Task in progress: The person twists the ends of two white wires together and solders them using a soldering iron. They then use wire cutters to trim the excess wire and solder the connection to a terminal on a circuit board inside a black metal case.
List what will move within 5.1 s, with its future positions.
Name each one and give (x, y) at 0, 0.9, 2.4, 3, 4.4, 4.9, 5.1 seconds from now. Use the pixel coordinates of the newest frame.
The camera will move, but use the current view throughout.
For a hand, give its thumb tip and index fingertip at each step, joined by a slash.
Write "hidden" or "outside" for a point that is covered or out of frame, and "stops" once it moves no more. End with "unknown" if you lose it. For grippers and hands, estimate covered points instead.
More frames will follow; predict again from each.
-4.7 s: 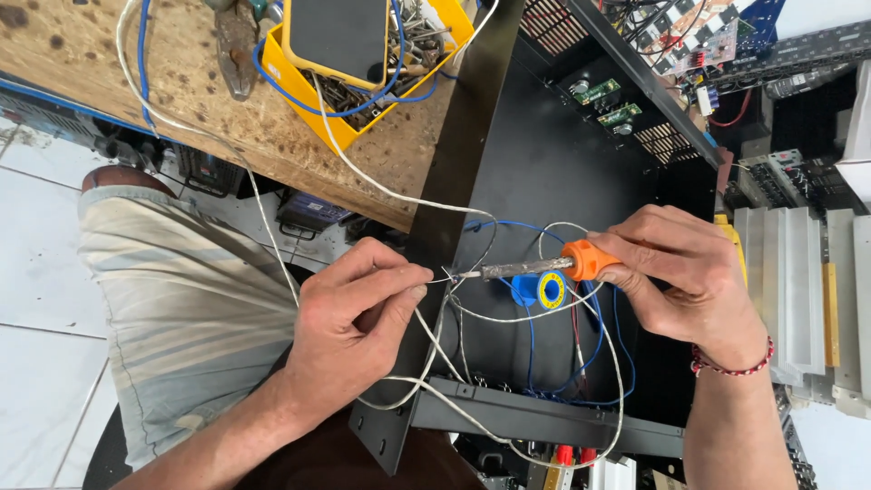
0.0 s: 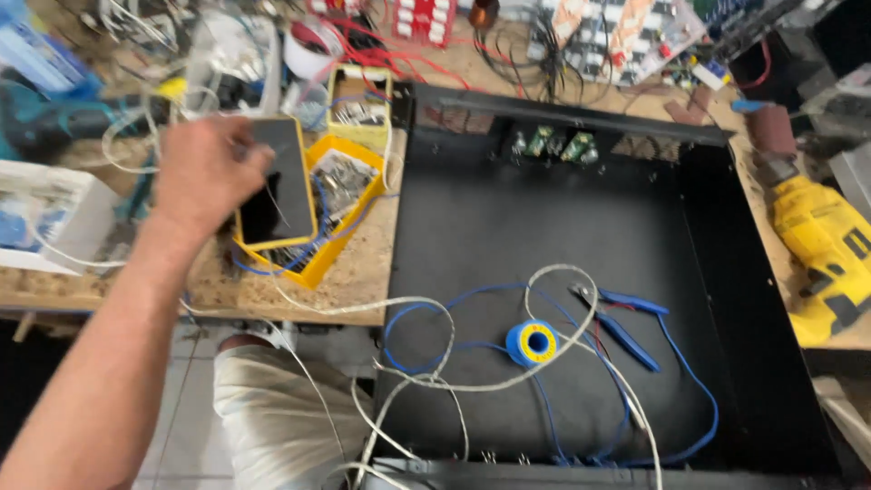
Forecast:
blue-handled wire cutters: (612, 312) (612, 312) (623, 315) outside outside outside outside
white cable with stripped ends: (555, 358) (589, 334) (538, 351) (588, 318) (538, 365) (544, 364) (546, 364)
left hand: (263, 150)/(256, 142) (275, 352)/(285, 338) (528, 315)/(534, 312) (620, 382)/(629, 385) (562, 480)/outside outside outside
right hand: (836, 398)/(842, 362) (403, 382)/(403, 379) (629, 348)/(646, 324) outside outside outside outside

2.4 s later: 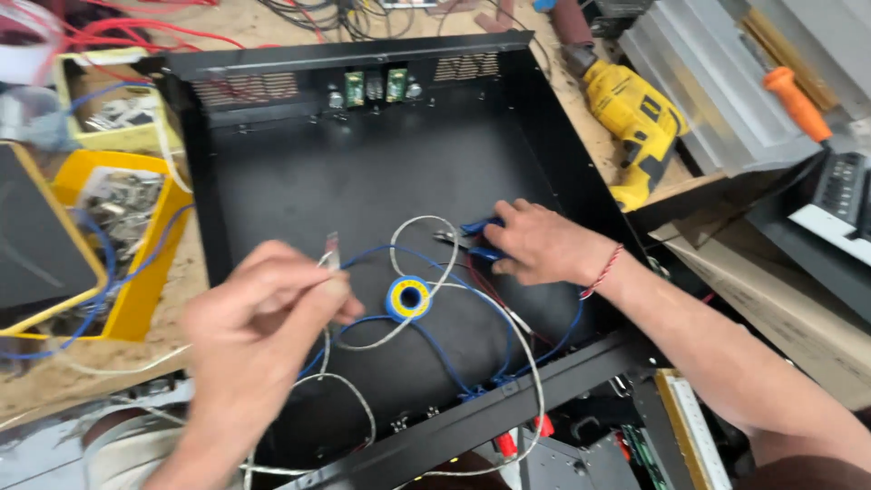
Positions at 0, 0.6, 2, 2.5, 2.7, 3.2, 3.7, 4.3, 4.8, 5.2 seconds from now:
blue-handled wire cutters: (482, 241) (624, 350) outside outside outside outside outside outside outside outside
white cable with stripped ends: (425, 302) (455, 255) (427, 316) (431, 313) (433, 313) (430, 313) (432, 308) (450, 313) (467, 307) (467, 316)
left hand: (340, 289)/(343, 284) (436, 322)/(444, 322) (414, 437)/(415, 456) (418, 463)/(419, 477) (414, 462)/(420, 474) (409, 461)/(418, 469) (418, 470)/outside (450, 473)/(453, 488) (410, 476)/(406, 488) (397, 484)/outside
right hand: (497, 269)/(505, 241) (643, 387)/(595, 419) outside outside outside outside outside outside outside outside

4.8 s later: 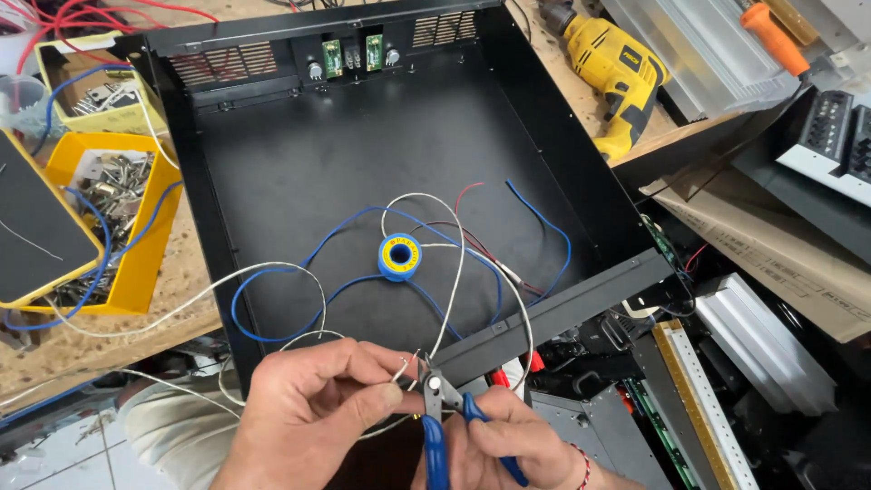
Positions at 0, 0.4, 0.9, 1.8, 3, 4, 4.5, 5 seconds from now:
blue-handled wire cutters: (446, 411) (448, 424) (452, 427) (457, 425) (488, 146) (440, 147) stops
white cable with stripped ends: (460, 265) (458, 275) (458, 275) (455, 279) (378, 236) (396, 240) (381, 250) (456, 204)
left hand: (403, 392)/(400, 402) (390, 397)/(370, 408) (389, 395)/(365, 404) (389, 397)/(364, 408) (222, 139)/(222, 144) (330, 108)/(337, 104) (303, 104)/(314, 109) (432, 104)/(449, 116)
right hand: (474, 427)/(451, 469) (481, 430)/(468, 476) (479, 424)/(472, 488) (478, 423)/(477, 470) (483, 161)/(518, 148) (419, 118)/(431, 115) (464, 118)/(475, 112) (488, 52)/(477, 43)

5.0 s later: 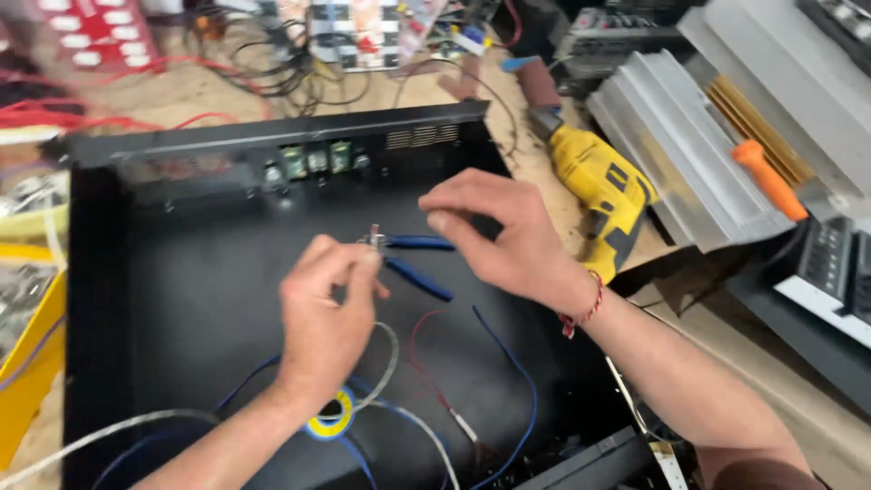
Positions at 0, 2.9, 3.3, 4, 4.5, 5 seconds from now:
orange-handled soldering iron: hidden (423, 104) (371, 152) (363, 161) stops
white cable with stripped ends: (384, 378) (357, 377) (352, 382) (347, 381) stops
left hand: (370, 253)/(387, 270) (269, 204)/(279, 202) (275, 203)/(285, 205) (275, 201)/(282, 212) stops
right hand: (431, 214)/(416, 206) (462, 102)/(431, 79) (400, 147)/(386, 140) (393, 159)/(380, 151) stops

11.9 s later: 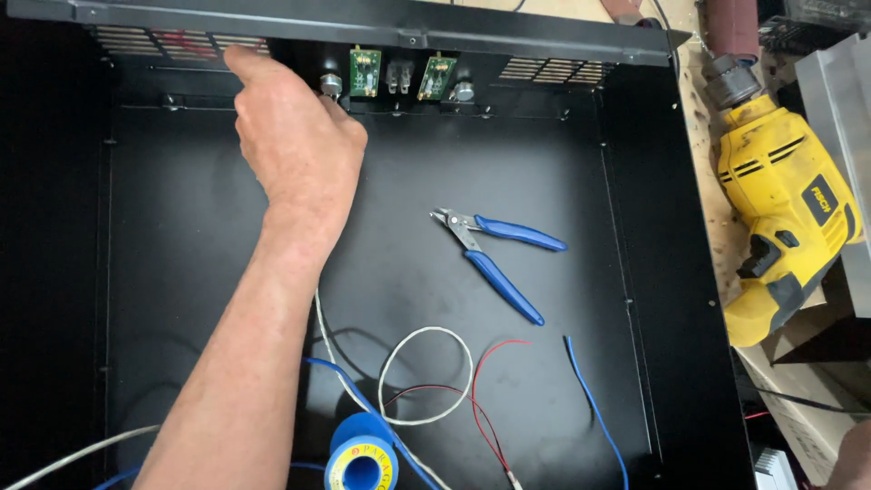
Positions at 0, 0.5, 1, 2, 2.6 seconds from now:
orange-handled soldering iron: hidden hidden (795, 128) (474, 110) (451, 115)
left hand: (319, 102)/(263, 71) (318, 124)/(287, 110) (343, 150)/(338, 120) (344, 165)/(328, 99) (353, 169)/(330, 99)

